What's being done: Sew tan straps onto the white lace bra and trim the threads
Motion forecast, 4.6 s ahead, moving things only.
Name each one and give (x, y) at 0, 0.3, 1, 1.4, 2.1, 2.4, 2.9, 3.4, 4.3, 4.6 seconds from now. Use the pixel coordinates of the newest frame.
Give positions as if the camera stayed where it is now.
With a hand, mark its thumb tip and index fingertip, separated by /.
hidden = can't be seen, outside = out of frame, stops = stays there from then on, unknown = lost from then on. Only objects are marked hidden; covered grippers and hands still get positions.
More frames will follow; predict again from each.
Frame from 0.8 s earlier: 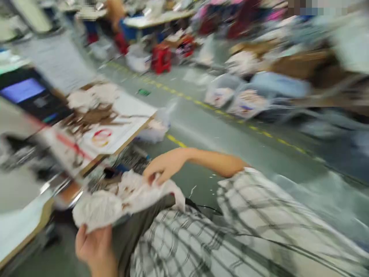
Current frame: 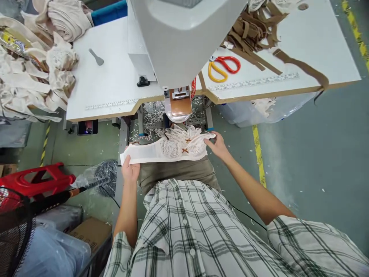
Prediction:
white lace bra with tan straps: (176, 150) (173, 148) (178, 145) (185, 144) (184, 146) (186, 147) (187, 147) (188, 145) (194, 153) (194, 147)
left hand: (129, 155)/(127, 147) (128, 152)/(127, 145) (133, 150)/(133, 144) (134, 148)/(135, 142) (134, 149)/(134, 144) (135, 149)/(135, 144) (139, 149)/(139, 144) (148, 148)/(143, 143) (192, 151)/(191, 152) (190, 153)/(191, 152)
right hand: (204, 139)/(209, 132) (209, 134)/(206, 136) (220, 132)/(217, 132) (235, 135)/(236, 133) (237, 147)/(235, 144) (238, 148)/(235, 143) (240, 147)/(235, 139) (246, 131)/(240, 133) (196, 150)/(193, 150) (191, 153)/(189, 154)

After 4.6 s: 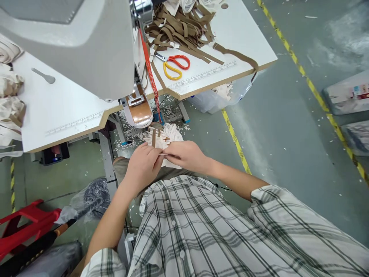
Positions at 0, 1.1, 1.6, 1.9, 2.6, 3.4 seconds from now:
white lace bra with tan straps: (166, 149) (160, 148) (157, 146) (152, 148) (145, 151) (147, 148)
red and yellow handled scissors: (171, 64) (171, 64) (164, 67) (175, 65) (168, 157) (168, 157)
left hand: (163, 157)/(164, 155) (154, 157)/(158, 160) (144, 156)/(144, 160) (142, 155)/(142, 160) (143, 157)/(144, 158) (147, 158)/(147, 159)
right hand: (165, 156)/(164, 157) (182, 125)/(182, 132) (169, 61)/(170, 57) (176, 69)/(180, 57) (175, 173)/(160, 154) (167, 162)/(160, 149)

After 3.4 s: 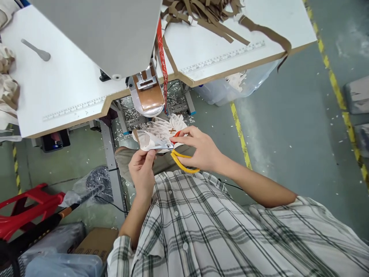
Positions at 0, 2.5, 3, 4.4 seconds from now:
red and yellow handled scissors: (176, 150) (202, 41) stops
small black thread snips on a red cord: (167, 112) (218, 111) (152, 146) (153, 146)
left hand: (153, 150)/(153, 151) (128, 145)/(130, 142) (135, 144)/(135, 141) (143, 149)/(144, 146)
right hand: (175, 155)/(167, 141) (207, 111)/(201, 115) (146, 148)/(144, 146) (148, 148)/(150, 148)

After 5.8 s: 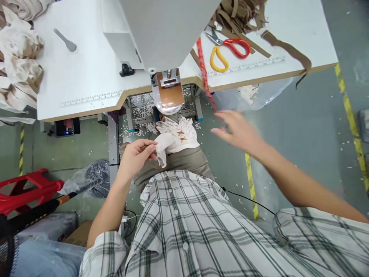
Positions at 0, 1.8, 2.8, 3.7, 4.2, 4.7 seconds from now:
white lace bra with tan straps: (170, 141) (162, 110) (160, 108) (162, 105) (165, 104) (166, 103)
left hand: (156, 145)/(157, 146) (184, 140)/(169, 99) (172, 121)/(163, 94) (170, 120)/(163, 91) (171, 119)/(161, 92) (175, 121)/(151, 86)
right hand: (213, 132)/(215, 119) (173, 87)/(179, 90) unknown

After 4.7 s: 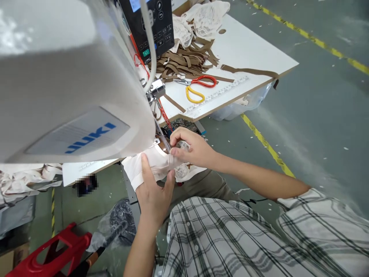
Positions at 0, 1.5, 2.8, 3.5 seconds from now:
white lace bra with tan straps: (159, 162) (202, 172) (194, 178) (195, 180)
left hand: (172, 171)/(143, 153) (198, 197)/(188, 177) (192, 192)/(197, 200) (193, 194)/(197, 203)
right hand: (169, 151)/(173, 146) (199, 167)/(201, 172) (201, 190)/(207, 192) (203, 190)/(207, 193)

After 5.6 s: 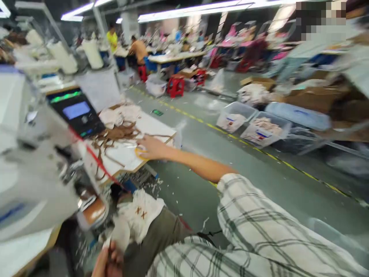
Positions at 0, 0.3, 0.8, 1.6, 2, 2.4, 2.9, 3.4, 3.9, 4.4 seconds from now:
white lace bra with tan straps: (128, 225) (116, 241) (112, 242) (115, 237) (117, 238) (116, 238) (117, 238) stops
red and yellow handled scissors: (138, 149) (146, 225) (132, 243) (135, 239) (137, 240) (135, 245) (137, 245) (142, 242) stops
left hand: (112, 238)/(112, 243) (110, 246)/(112, 247) (112, 252)/(113, 249) (117, 251)/(117, 247) (120, 253)/(120, 250) (120, 255)/(123, 252) (117, 258)/(118, 254) (117, 256)/(118, 259) stops
right hand: (143, 156)/(140, 146) (160, 227)/(142, 210) (148, 251)/(130, 230) (139, 247)/(128, 227) (140, 249)/(129, 229) (140, 256)/(127, 235) (141, 256)/(129, 236) (145, 250)/(134, 232) stops

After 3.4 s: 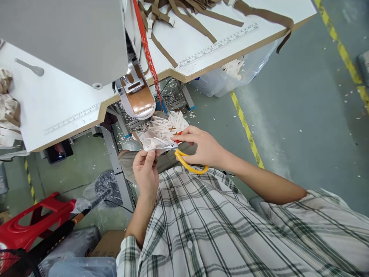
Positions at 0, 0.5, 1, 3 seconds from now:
red and yellow handled scissors: (179, 150) (177, 150) (175, 150) (178, 40)
small black thread snips on a red cord: (162, 108) (162, 108) (162, 108) (209, 111)
left hand: (154, 151)/(153, 153) (155, 151)/(154, 154) (155, 152)/(153, 153) (128, 149)/(128, 145)
right hand: (177, 156)/(169, 139) (175, 157)/(167, 141) (176, 156)/(168, 141) (204, 116)/(208, 113)

